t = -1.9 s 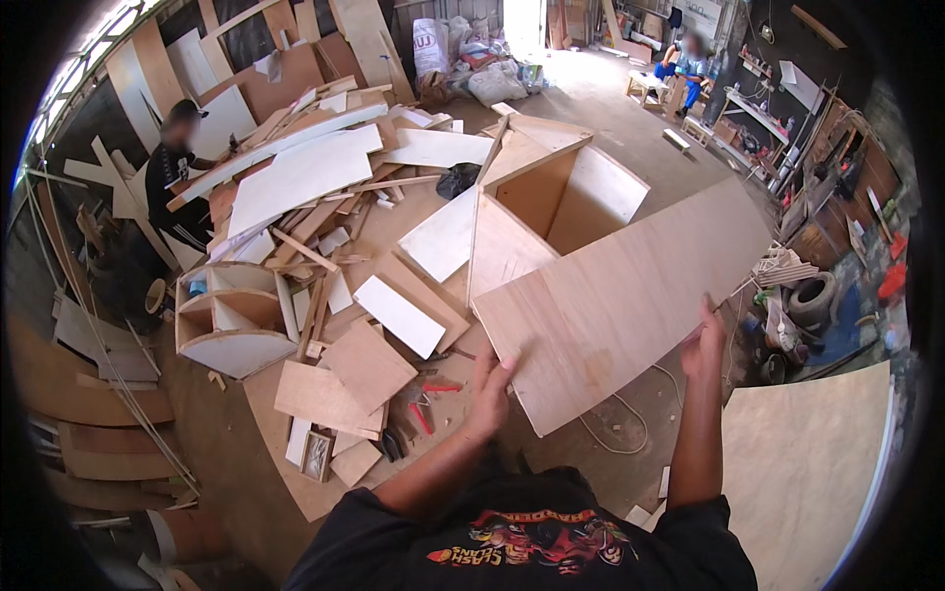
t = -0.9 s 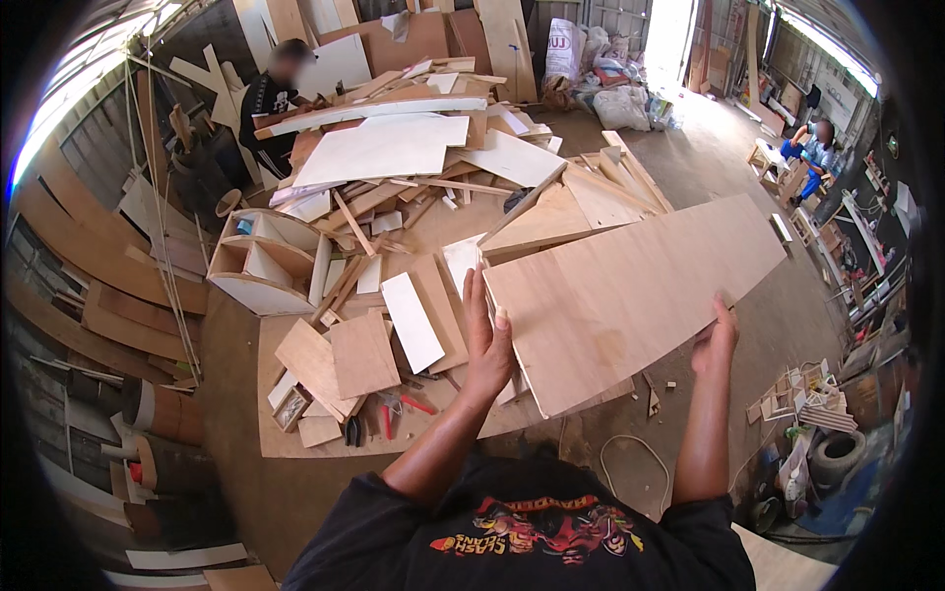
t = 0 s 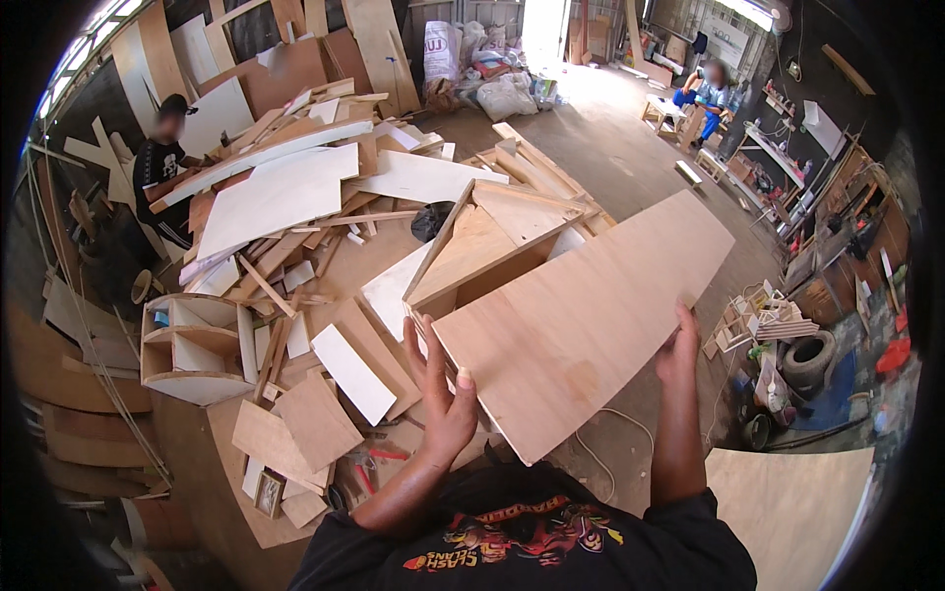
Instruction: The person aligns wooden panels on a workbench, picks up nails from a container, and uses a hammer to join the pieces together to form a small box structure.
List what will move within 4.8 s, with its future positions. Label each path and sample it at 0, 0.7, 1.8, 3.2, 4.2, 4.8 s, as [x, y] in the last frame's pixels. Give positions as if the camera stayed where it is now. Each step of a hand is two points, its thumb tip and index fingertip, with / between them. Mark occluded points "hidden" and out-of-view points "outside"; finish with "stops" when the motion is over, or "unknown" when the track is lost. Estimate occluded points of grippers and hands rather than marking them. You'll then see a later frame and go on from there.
long plywood panel: [588, 325] [570, 304] [568, 308] [569, 298] [570, 282] [573, 278]
left hand: [467, 370]/[426, 318] [450, 357]/[407, 312] [448, 356]/[408, 311] [498, 423]/[460, 378] [486, 429]/[438, 370] [462, 420]/[420, 353]
right hand: [677, 300]/[672, 291] [656, 283]/[650, 277] [658, 282]/[651, 276] [645, 290]/[633, 271] [616, 295]/[602, 280] [614, 290]/[595, 284]

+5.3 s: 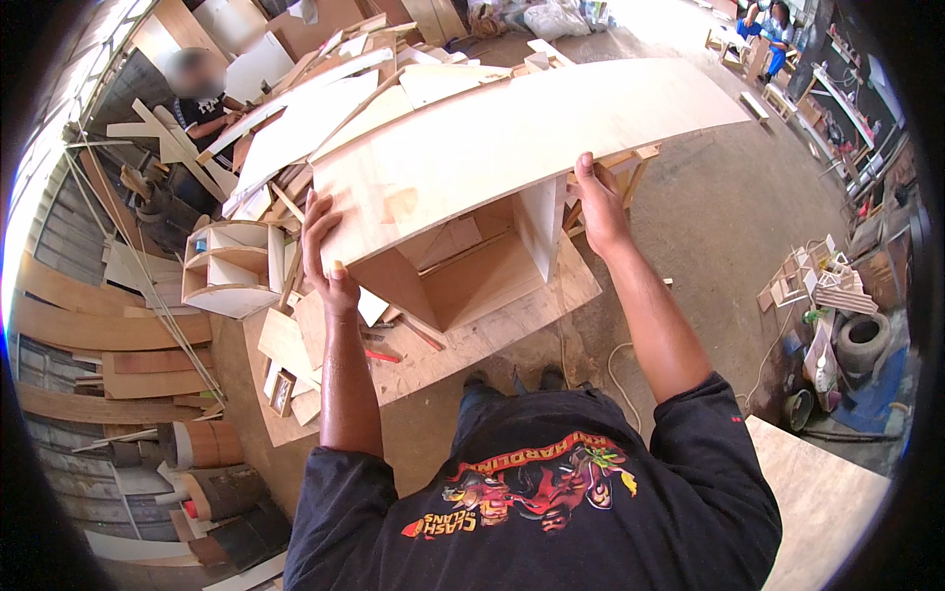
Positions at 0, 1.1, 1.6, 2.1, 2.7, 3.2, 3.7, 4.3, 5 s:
long plywood panel: [520, 136] [500, 132] [514, 153] [531, 167] [536, 137] [377, 108] [252, 216] [312, 222] [327, 235]
left hand: [338, 266]/[339, 213] [319, 275]/[325, 221] [351, 307]/[347, 247] [394, 304]/[375, 244] [352, 307]/[338, 222] [211, 298]/[235, 259] [230, 372]/[238, 345] [289, 327]/[298, 316] [292, 317]/[297, 320]
right hand: [582, 153]/[566, 156] [567, 148]/[560, 154] [597, 172]/[579, 169] [613, 184]/[603, 176] [626, 162]/[612, 156] [448, 84]/[449, 132] [229, 263]/[262, 203] [317, 291]/[336, 258] [257, 305]/[274, 261]

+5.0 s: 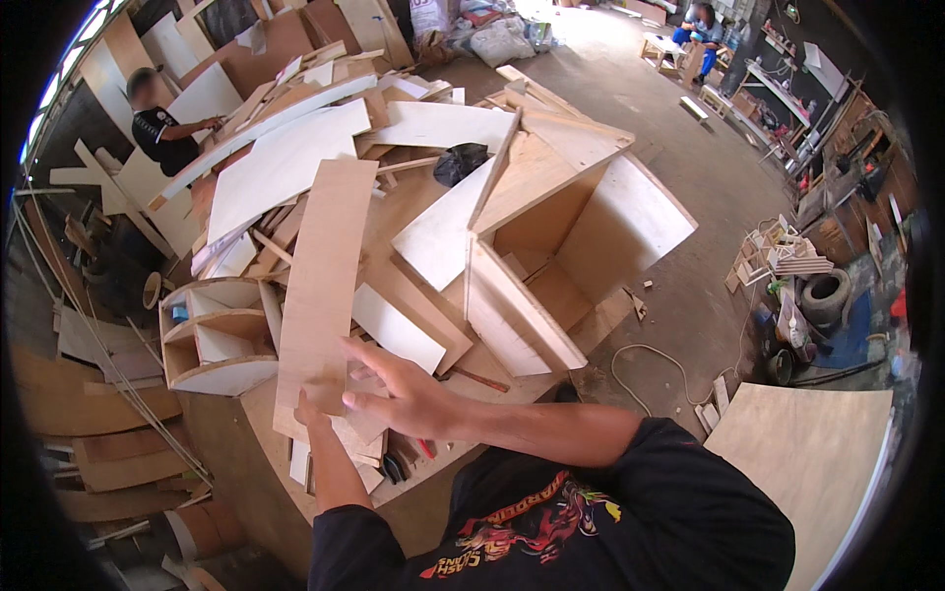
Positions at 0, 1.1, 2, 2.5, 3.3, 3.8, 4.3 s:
long plywood panel: [325, 288] [334, 269] stops
house-shaped wooden box: [569, 236] [537, 243] [537, 244] [533, 244] [533, 248] [508, 258] [523, 250]
left hand: [303, 387]/[306, 388] [390, 263]/[385, 253] [440, 266]/[424, 255] [404, 266]/[411, 253] [442, 299]/[421, 290] [486, 368]/[465, 360] [422, 338]/[431, 305]
right hand: [350, 399]/[347, 335] [603, 158]/[568, 173] [602, 169]/[573, 176] [597, 197]/[579, 188] [607, 196]/[582, 189] [611, 235]/[592, 235] [612, 200]/[584, 207]

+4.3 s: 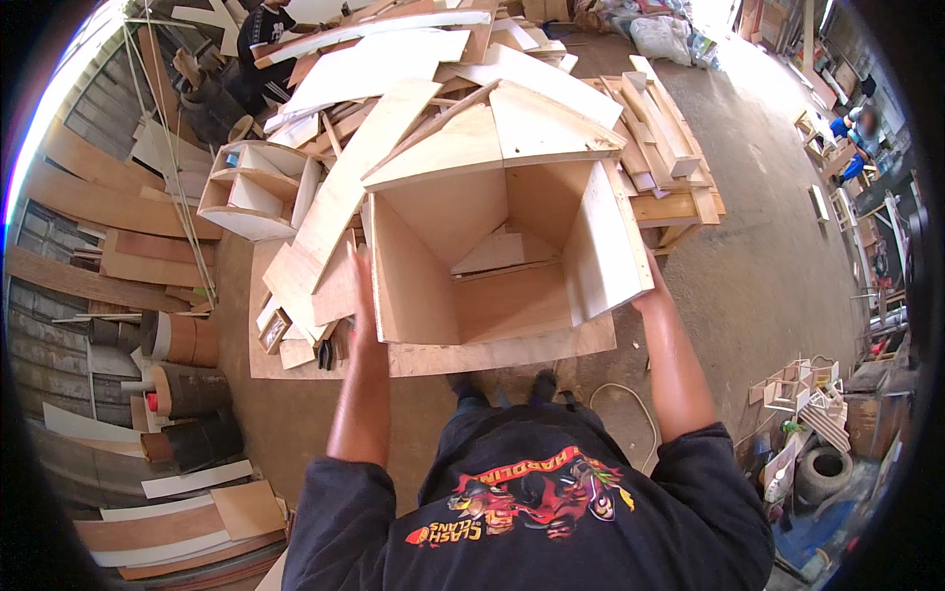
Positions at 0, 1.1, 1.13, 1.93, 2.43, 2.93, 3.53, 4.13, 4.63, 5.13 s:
house-shaped wooden box: [502, 225] [505, 227] [505, 229] [562, 272] [530, 284] [530, 310] [530, 315] [514, 263] [504, 241] [501, 240]
left hand: [359, 254]/[394, 234] [397, 189]/[442, 196] [397, 191]/[442, 198] [438, 252]/[456, 245] [436, 325]/[426, 269] [443, 331]/[442, 302] [469, 347]/[444, 313] [459, 295]/[433, 268] [439, 261]/[421, 238] [432, 261]/[411, 250]
right hand: [626, 221]/[602, 216] [615, 208]/[590, 197] [614, 209]/[589, 198] [645, 253]/[624, 232] [648, 274]/[622, 244] [626, 299]/[607, 274] [611, 321]/[612, 289] [584, 269]/[588, 239] [568, 254]/[575, 225] [562, 255]/[566, 234]

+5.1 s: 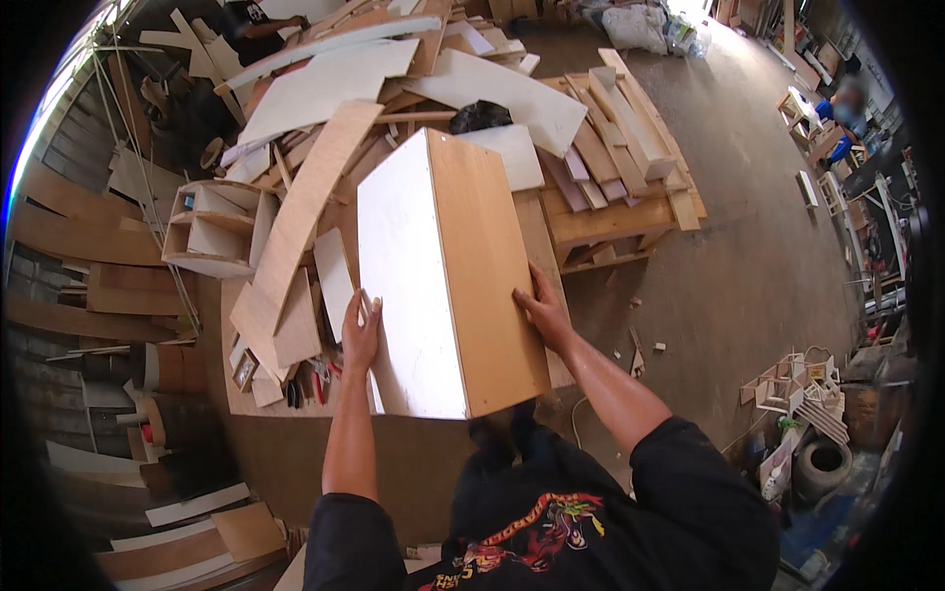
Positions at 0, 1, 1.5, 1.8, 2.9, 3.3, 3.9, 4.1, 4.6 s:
house-shaped wooden box: [447, 278] [431, 262] [426, 267] [418, 276] [407, 299] [408, 301] [418, 298] [417, 302] [421, 305]
left hand: [377, 306]/[358, 292] [518, 398]/[510, 389] [492, 363]/[480, 364] [465, 386]/[457, 386] [441, 415]/[436, 418] [444, 414]/[443, 418] [468, 417]/[477, 419] [474, 418]/[480, 422] [475, 428]/[479, 430]
right hand: [513, 291]/[520, 264] [524, 337]/[514, 336] [549, 354]/[538, 354] [576, 339]/[566, 341] [574, 323]/[569, 330] [567, 334]/[561, 338] [485, 302]/[479, 304] [477, 286]/[475, 298] [479, 276]/[478, 288]

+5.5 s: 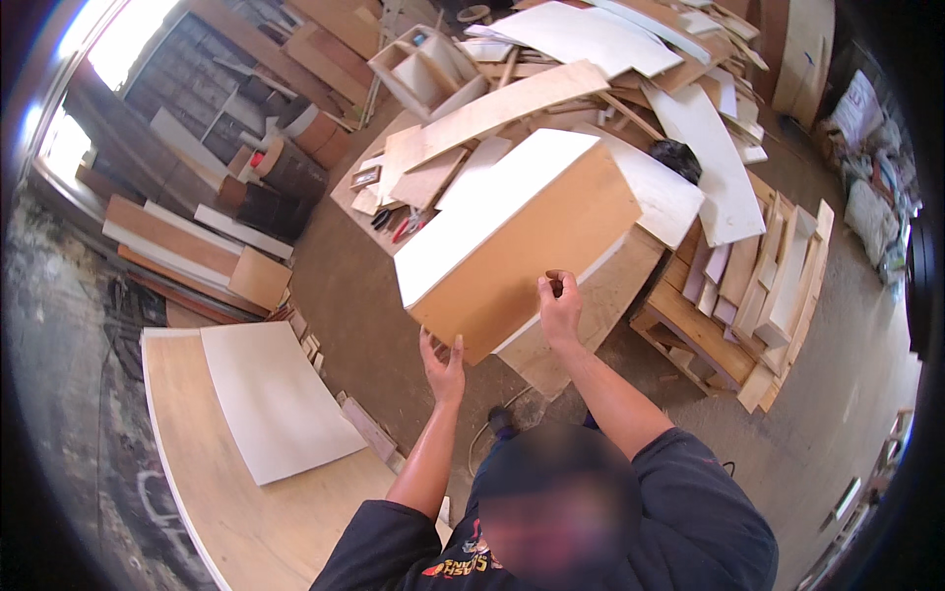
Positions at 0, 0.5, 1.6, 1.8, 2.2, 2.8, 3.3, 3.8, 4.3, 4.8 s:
wooden-handled hammer: hidden hidden hidden hidden hidden hidden [398, 229] [419, 241] [408, 241] [390, 270]
small bunch of nails: hidden hidden hidden hidden hidden [370, 192] [387, 215] [389, 223] [388, 221] [400, 261]
left hand: [458, 339]/[427, 327] [365, 338]/[364, 323] [344, 222]/[346, 217] [359, 206]/[361, 201] [369, 201]/[370, 195] [367, 195]/[370, 189] [388, 215]/[390, 215] [390, 225]/[394, 225] [390, 221]/[391, 224] [398, 261]/[397, 260]
right hand: [541, 278]/[545, 277] [357, 332]/[357, 327] [351, 211]/[356, 209] [371, 192]/[376, 191] [387, 189]/[389, 188] [376, 192]/[376, 187] [403, 226]/[408, 223] [412, 245]/[426, 248] [397, 250]/[408, 259] [374, 285]/[389, 284]

